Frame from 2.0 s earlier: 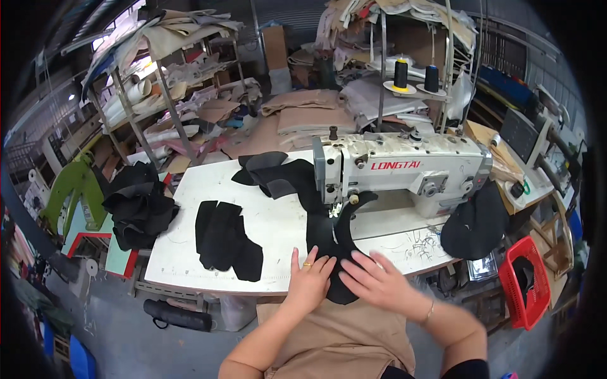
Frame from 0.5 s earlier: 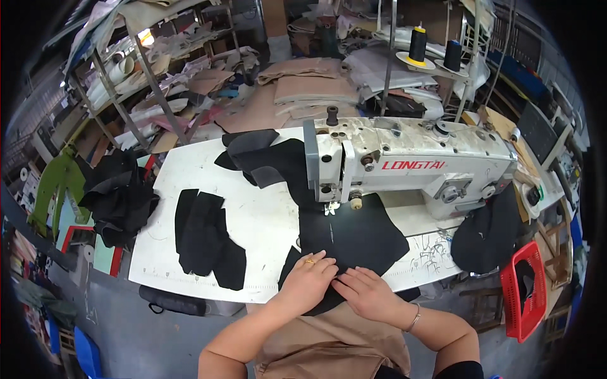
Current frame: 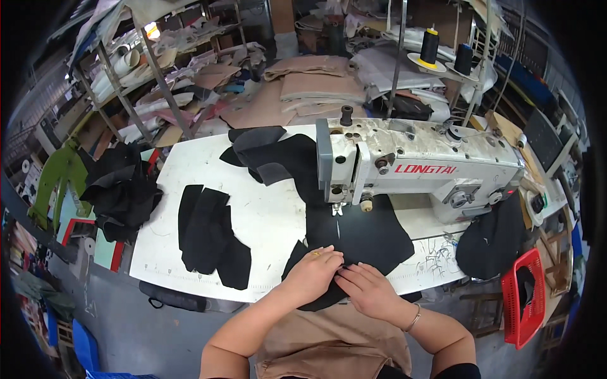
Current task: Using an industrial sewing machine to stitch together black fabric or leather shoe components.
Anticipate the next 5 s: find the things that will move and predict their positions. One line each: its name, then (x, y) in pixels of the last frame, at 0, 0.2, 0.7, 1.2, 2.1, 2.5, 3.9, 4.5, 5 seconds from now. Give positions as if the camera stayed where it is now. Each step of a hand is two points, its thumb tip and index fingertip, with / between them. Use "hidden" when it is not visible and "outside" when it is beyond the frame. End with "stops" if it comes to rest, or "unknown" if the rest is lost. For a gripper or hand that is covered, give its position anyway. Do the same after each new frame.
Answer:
black fabric shoe upper: (353, 241) (353, 237) (354, 234) (351, 235) (351, 227) (353, 229) (345, 222) stops
left hand: (332, 269)/(338, 262) (331, 263)/(338, 255) (333, 258)/(339, 251) (327, 247)/(332, 240) (320, 237)/(330, 232) (325, 247)/(331, 242) (325, 219)/(329, 216) (324, 234)/(333, 229) (325, 231)/(333, 225)
right hand: (351, 292)/(339, 278) (348, 287)/(336, 274) (347, 281)/(337, 269) (354, 278)/(346, 266) (348, 265)/(340, 254) (355, 268)/(345, 259) (353, 258)/(343, 251) (369, 242)/(364, 236) (369, 234)/(366, 225)

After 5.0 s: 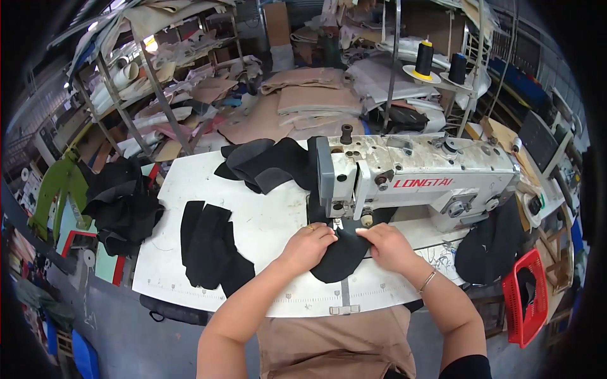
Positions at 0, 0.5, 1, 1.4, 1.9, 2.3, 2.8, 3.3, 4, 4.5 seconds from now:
left hand: (326, 245)/(334, 239) (326, 244)/(333, 238) (326, 244)/(335, 239) (324, 235)/(330, 231) (321, 238)/(330, 234) (325, 240)/(332, 236) (324, 238)/(331, 234) stops
right hand: (370, 247)/(366, 238) (366, 250)/(361, 241) (360, 263)/(352, 260) (354, 262)/(343, 250) (362, 259)/(351, 250) (363, 257)/(353, 249) (362, 254)/(352, 246) (361, 247)/(355, 240) stops

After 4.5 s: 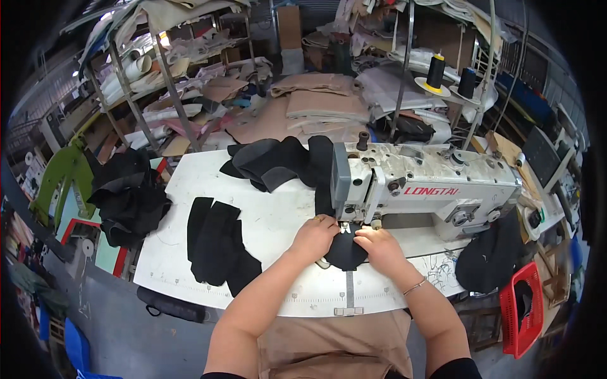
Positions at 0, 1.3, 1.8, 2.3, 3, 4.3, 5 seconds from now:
black fabric shoe upper: (344, 239) (322, 217) (324, 220) (318, 217) (314, 216) (315, 222) (319, 221)
left hand: (331, 236)/(336, 231) (321, 270)/(325, 236) (329, 231)/(323, 228) (335, 244)/(334, 239) (330, 247)/(333, 241) (333, 263)/(341, 256) (336, 265)/(341, 261)
right hand: (367, 249)/(358, 241) (379, 221)/(377, 211) (374, 256)/(373, 253) (361, 262)/(356, 253) (371, 250)/(362, 245) (366, 253)/(359, 249) (361, 261)/(354, 259)

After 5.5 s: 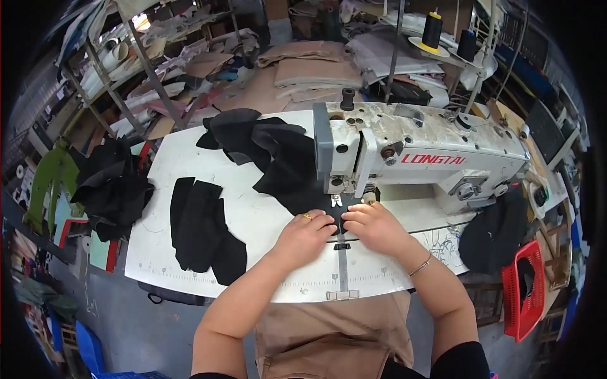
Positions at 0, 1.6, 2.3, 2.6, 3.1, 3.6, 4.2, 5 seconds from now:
black fabric shoe upper: (303, 188) (302, 168) (295, 165) (297, 166) (298, 164) (295, 169) stops
left hand: (323, 237)/(334, 229) (318, 219)/(328, 210) (317, 216)/(327, 206) (322, 215)/(331, 203) (323, 214)/(333, 204) (348, 351)/(362, 347) (361, 353)/(364, 347) (400, 293)/(399, 291)
right hand: (357, 230)/(349, 227) (364, 217)/(356, 201) (445, 209)/(448, 205) (461, 216)/(472, 205) (427, 254)/(433, 239) (412, 259)/(421, 252) (354, 331)/(353, 324) (402, 314)/(400, 311)

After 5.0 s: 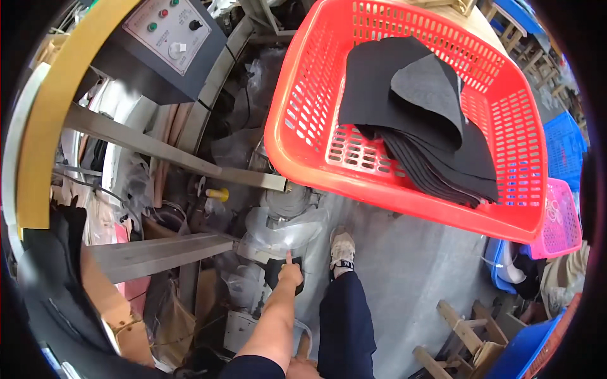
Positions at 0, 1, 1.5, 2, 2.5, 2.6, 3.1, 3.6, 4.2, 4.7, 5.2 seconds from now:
black fabric shoe vamp piece: (280, 273) outside outside outside outside outside outside outside outside outside outside
left hand: (300, 273)/(298, 268) outside outside outside outside outside outside outside outside outside outside
right hand: (282, 365)/(283, 357) outside outside unknown

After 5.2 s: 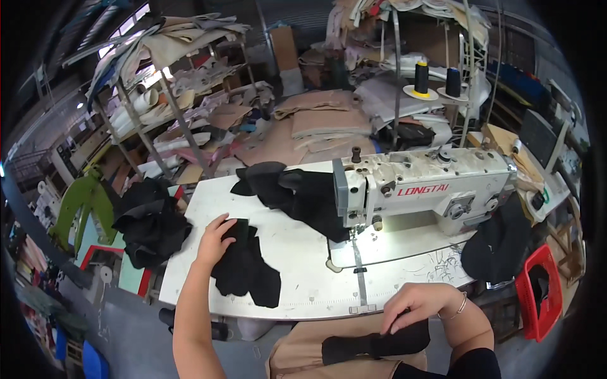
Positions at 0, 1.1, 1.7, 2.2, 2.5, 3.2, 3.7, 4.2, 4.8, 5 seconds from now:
black fabric shoe vamp piece: (387, 341) (394, 339) (361, 290) (360, 291) (358, 290) (357, 289) stops
small black fabric side panel: (237, 258) (211, 356) (335, 248) (336, 249) (335, 248) (336, 247) stops
left hand: (234, 240)/(233, 226) (218, 326)/(221, 324) (344, 255)/(340, 246) (346, 255)/(345, 249) (345, 253)/(344, 249) (346, 250)/(344, 245) stops
right hand: (396, 333)/(385, 334) (390, 317)/(379, 315) (369, 249)/(379, 243) (373, 249)/(377, 248) (374, 249)/(381, 247) (367, 248)/(379, 245) (367, 246)/(376, 243) (367, 243)/(375, 244) stops

